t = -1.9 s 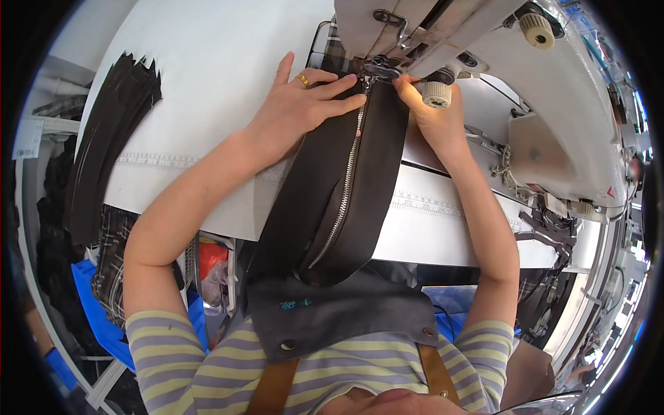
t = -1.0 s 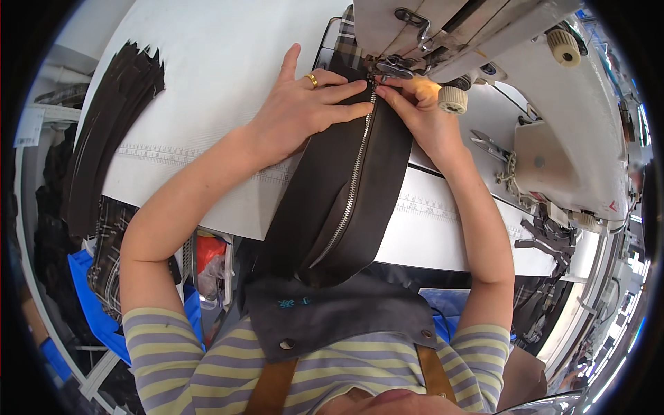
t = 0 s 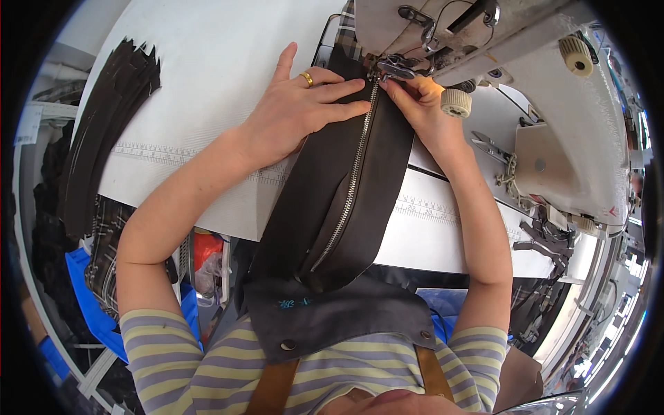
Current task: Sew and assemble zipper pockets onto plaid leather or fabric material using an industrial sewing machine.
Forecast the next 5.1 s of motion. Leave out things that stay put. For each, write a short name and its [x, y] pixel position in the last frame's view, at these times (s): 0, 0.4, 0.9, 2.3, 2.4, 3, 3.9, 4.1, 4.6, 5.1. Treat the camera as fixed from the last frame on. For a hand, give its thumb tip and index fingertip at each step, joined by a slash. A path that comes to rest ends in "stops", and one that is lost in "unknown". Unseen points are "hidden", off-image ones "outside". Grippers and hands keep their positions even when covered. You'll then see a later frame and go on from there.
dark leather and plaid zipper panel: [353, 171] [352, 171] [355, 170] [350, 184] [350, 184] [354, 187] [350, 189] [350, 186] stops
left hand: [326, 113]/[364, 106] [323, 115]/[361, 104] [325, 115]/[364, 105] [285, 214]/[309, 207] [288, 220]/[315, 205] [285, 224]/[331, 219] [269, 222]/[329, 220] [272, 219]/[324, 219] [302, 226]/[326, 210] [301, 226]/[325, 216]
right hand: [391, 85]/[389, 77] [391, 84]/[389, 74] [389, 82]/[389, 76] [362, 234]/[353, 204] [367, 234]/[359, 205] [376, 229]/[363, 207] [378, 234]/[349, 215] [376, 237]/[342, 217] [368, 242]/[339, 225] [366, 244]/[340, 223]

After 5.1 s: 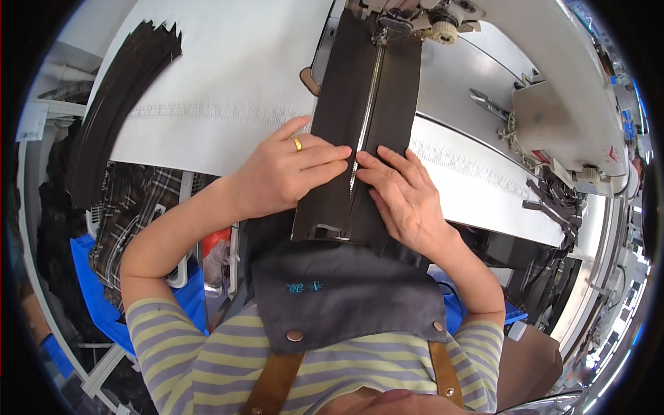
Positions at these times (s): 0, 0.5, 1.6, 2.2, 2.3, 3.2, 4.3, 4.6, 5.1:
dark leather and plaid zipper panel: [363, 133] [364, 129] [365, 128] [369, 117] [370, 112] [374, 85] [369, 74] [365, 80] [357, 70]
left hand: [315, 177]/[339, 163] [351, 76]/[361, 57] [357, 97]/[364, 68] [366, 106]/[372, 65] [368, 107]/[371, 65] [357, 86]/[368, 60] [356, 70]/[361, 53] [365, 59]/[370, 51] [364, 46]/[365, 46]
right hand: [379, 197]/[353, 171] [373, 208]/[348, 178] [365, 216]/[348, 190] [364, 213]/[355, 174] [364, 212]/[353, 175] [390, 143]/[372, 118] [414, 53]/[406, 59] [379, 69]/[382, 57] [359, 144]/[355, 92]

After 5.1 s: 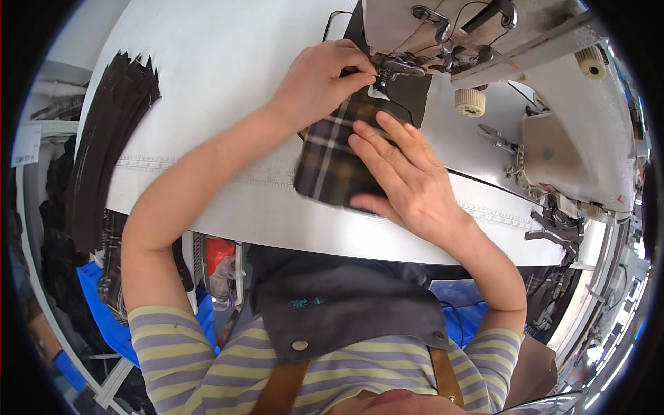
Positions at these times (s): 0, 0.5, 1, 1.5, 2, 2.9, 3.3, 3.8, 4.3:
dark leather and plaid zipper panel: [358, 109] [375, 105] [371, 110] [370, 112] [368, 111] [362, 112] [351, 112] [348, 111] [363, 109]
left hand: [365, 76]/[366, 74] [367, 82]/[371, 79] [364, 79]/[367, 77] [365, 80]/[370, 76] [364, 80]/[371, 73] [369, 84]/[370, 74] [371, 77]/[370, 74] [368, 81]/[370, 78] [362, 89]/[368, 82]
right hand: [361, 194]/[356, 143] [376, 148]/[380, 138] [396, 92]/[396, 81] [386, 91]/[389, 84] [392, 104]/[390, 86] [392, 145]/[395, 108] [348, 182]/[347, 112] [347, 181]/[341, 112] [401, 121]/[384, 95]

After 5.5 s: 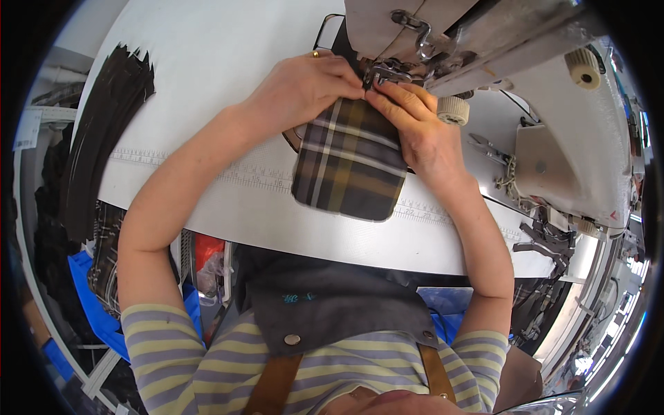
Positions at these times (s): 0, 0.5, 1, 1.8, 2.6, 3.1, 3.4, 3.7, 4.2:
dark leather and plaid zipper panel: [355, 114] [355, 107] [356, 104] [273, 136] [245, 155] [274, 119] [290, 120] [114, 321] [139, 331]
metal thread snips: [489, 148] [489, 148] [489, 148] [506, 145] [362, 154] [495, 137] stops
plaid fabric panel with slot: hidden hidden hidden hidden [131, 265] [131, 265] [131, 265] [131, 265] [128, 242]
left hand: [341, 93]/[360, 93] [340, 85]/[359, 83] [331, 78]/[345, 63] [291, 208]/[287, 203] [286, 268]/[286, 255] [237, 203]/[269, 192] [235, 99]/[231, 74] [105, 334]/[98, 327] [175, 197]/[168, 180]
right hand: [404, 123]/[372, 94] [402, 113]/[375, 84] [411, 121]/[392, 93] [502, 143]/[510, 135] [376, 169]/[383, 155] [361, 254]/[362, 256] [368, 235]/[365, 225] [428, 170]/[431, 143] [423, 183]/[420, 165]

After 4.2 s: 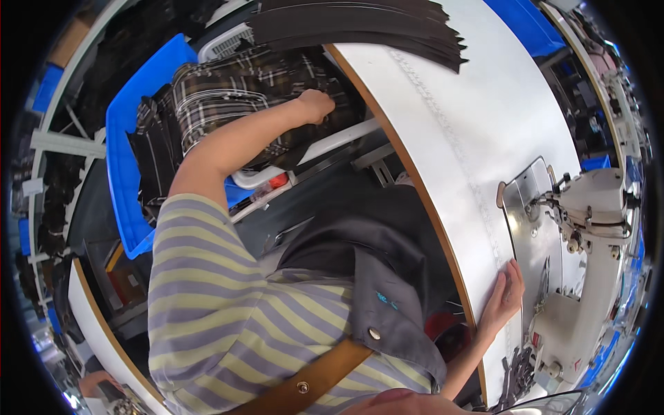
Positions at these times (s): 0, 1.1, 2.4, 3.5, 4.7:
plaid fabric panel with slot: [254, 93] [530, 214] [505, 228] [492, 232] [525, 241]
right hand: [505, 275]/[510, 265] [517, 226]/[517, 209] [516, 259]/[522, 241] [535, 240]/[536, 238] [504, 289]/[524, 275]

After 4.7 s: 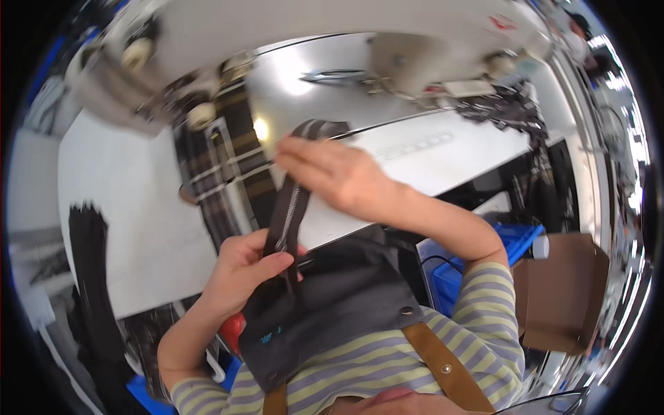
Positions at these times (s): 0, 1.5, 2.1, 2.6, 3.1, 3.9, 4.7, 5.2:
plaid fabric panel with slot: [228, 176] [223, 198] [224, 198] [224, 199] [227, 198] [239, 177] [232, 194] [257, 192]
brown zipper with metal teeth: [294, 197] [253, 191] [254, 195] [253, 193] [256, 191] [272, 177] [254, 197] [254, 202]
dark leather strip: hidden hidden hidden hidden hidden [91, 271] [208, 227] [229, 211]
left hand: [290, 249]/[303, 246] [216, 160]/[214, 147] [216, 162]/[218, 144] [218, 165]/[221, 144] [220, 163]/[222, 145] [89, 255]/[85, 260] [171, 201]/[179, 175] [206, 167]/[219, 141]
right hand: [309, 189]/[283, 167] [255, 139]/[234, 137] [254, 145]/[233, 141] [255, 144]/[231, 138] [255, 142]/[233, 137] [266, 132]/[240, 127] [242, 153]/[231, 136] [246, 156]/[232, 138]

